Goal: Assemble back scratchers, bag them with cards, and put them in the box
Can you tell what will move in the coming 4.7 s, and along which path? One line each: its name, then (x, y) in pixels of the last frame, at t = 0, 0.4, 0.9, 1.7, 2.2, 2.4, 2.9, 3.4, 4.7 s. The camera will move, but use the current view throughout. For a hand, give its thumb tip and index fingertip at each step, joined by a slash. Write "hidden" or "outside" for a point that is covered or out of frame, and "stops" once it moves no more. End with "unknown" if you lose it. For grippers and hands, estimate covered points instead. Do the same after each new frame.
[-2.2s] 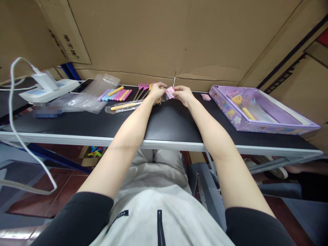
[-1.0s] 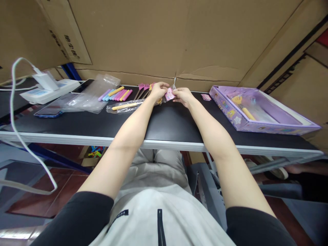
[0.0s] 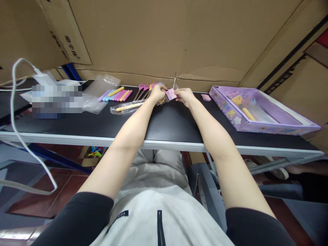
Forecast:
yellow back scratcher in clear bag: (140, 104) (141, 104) (142, 104) (155, 100) (156, 93) (151, 86) (139, 85) (141, 83) (150, 86)
small pink card: (171, 94) (171, 95) (171, 94) (178, 89) (177, 79) (163, 59) (120, 59) (125, 58) (130, 75)
left hand: (163, 96)/(166, 90) (163, 95)/(167, 90) (164, 95)/(166, 91) (163, 100)/(164, 93) (159, 97)/(158, 92) (154, 87)/(150, 81) (138, 78)/(139, 77) (142, 77)/(143, 76) (155, 86)/(154, 83)
right hand: (173, 94)/(174, 93) (175, 94)/(174, 93) (171, 92)/(174, 92) (180, 87)/(180, 85) (177, 81)/(177, 78) (169, 84)/(172, 76) (148, 108)/(153, 107) (149, 108)/(156, 107) (157, 101)/(154, 89)

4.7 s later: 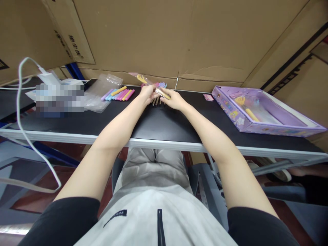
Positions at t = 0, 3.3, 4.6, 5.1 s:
yellow back scratcher in clear bag: (153, 86) (246, 107) stops
small pink card: (133, 74) hidden (232, 93) (232, 93)
left hand: (158, 86)/(157, 83) (154, 90)/(155, 91) (156, 95)/(155, 94) (151, 96)/(149, 93)

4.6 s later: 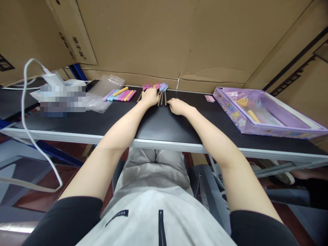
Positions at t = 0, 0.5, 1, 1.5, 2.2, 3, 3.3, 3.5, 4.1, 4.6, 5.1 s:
pink scratcher claw on telescopic metal rod: (158, 89) (157, 89) (157, 89) (162, 83) (183, 95) (181, 98) (181, 98) (183, 96) (184, 95) stops
pink handle grip: (131, 95) (131, 95) (131, 95) (131, 95) (131, 95) (141, 84) (152, 90) (148, 93) (146, 92) (143, 90) (141, 90)
left hand: (157, 96)/(157, 95) (153, 97)/(150, 94) (153, 97)/(150, 94) (155, 93)/(155, 94) (154, 87)/(153, 85) (141, 86)/(137, 86) (150, 92)/(150, 90) (145, 95)/(147, 93) (145, 94)/(146, 93) (138, 80)/(139, 86) (136, 79)/(136, 84)
right hand: (171, 105)/(166, 105) (170, 106)/(166, 105) (171, 106)/(166, 104) (170, 102)/(166, 94) (176, 98)/(173, 98) (174, 100)/(173, 100) (175, 99)/(173, 100) (176, 98)/(174, 98) (176, 96)/(173, 94) (172, 96)/(169, 93) (172, 96)/(168, 96)

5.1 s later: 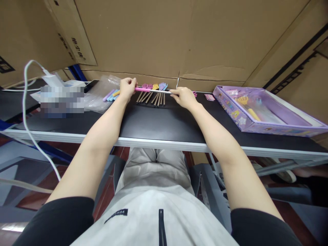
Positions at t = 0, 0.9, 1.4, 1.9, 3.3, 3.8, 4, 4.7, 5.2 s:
pink scratcher claw on telescopic metal rod: (181, 93) (183, 92) (183, 93) (182, 93) (182, 90) (178, 88) (174, 90) (173, 94) (172, 94)
pink handle grip: (141, 90) (144, 88) (145, 87) (154, 91) (161, 96) (165, 99) (164, 99) (169, 103) (169, 105)
left hand: (135, 79)/(136, 84) (139, 78)/(138, 83) (141, 77)/(140, 83) (151, 81)/(148, 88) (161, 100)/(160, 100) (165, 103)/(165, 102) (163, 103)/(165, 101) (168, 106)/(170, 102) (171, 112)/(170, 105)
right hand: (172, 95)/(168, 95) (173, 94)/(169, 95) (172, 94)/(168, 95) (170, 95)/(167, 96) (168, 95)/(167, 94) (173, 93)/(169, 91) (174, 92)/(171, 91) (171, 102)/(167, 100) (172, 101)/(169, 96)

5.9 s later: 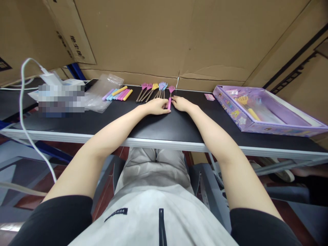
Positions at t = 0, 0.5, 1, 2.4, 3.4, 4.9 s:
pink scratcher claw on telescopic metal rod: (171, 92) (169, 92) (175, 94) (187, 91) (174, 87) (178, 82)
pink handle grip: (170, 104) (169, 105) (169, 106) (163, 92) (152, 93) (154, 89)
left hand: (169, 112)/(166, 109) (161, 110)/(162, 110) (161, 110)/(161, 110) (157, 93)/(156, 96) (156, 94)/(155, 96) (157, 88)/(158, 91)
right hand: (172, 101)/(170, 99) (173, 102)/(171, 100) (173, 102)/(168, 102) (184, 93)/(180, 93) (177, 88)/(177, 84) (170, 76)/(175, 82)

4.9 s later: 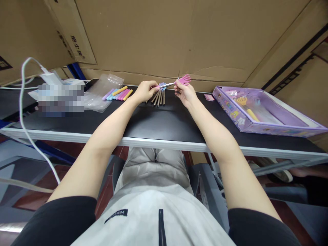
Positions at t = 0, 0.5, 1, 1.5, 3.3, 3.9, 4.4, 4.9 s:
pink scratcher claw on telescopic metal rod: (177, 82) (194, 77) (200, 80) (203, 80) (201, 77) (180, 81) (179, 83) (181, 78)
pink handle grip: (154, 90) (142, 86) (137, 85) hidden (132, 84) (156, 91) (156, 90) (153, 86)
left hand: (157, 89)/(158, 91) (146, 86)/(147, 89) (141, 85)/(142, 87) unknown
right hand: (170, 76)/(174, 83) (198, 68)/(195, 80) (215, 63)/(210, 80) (216, 64)/(212, 80) (217, 60)/(211, 77) (175, 72)/(181, 84) (174, 73)/(179, 84) (177, 70)/(179, 80)

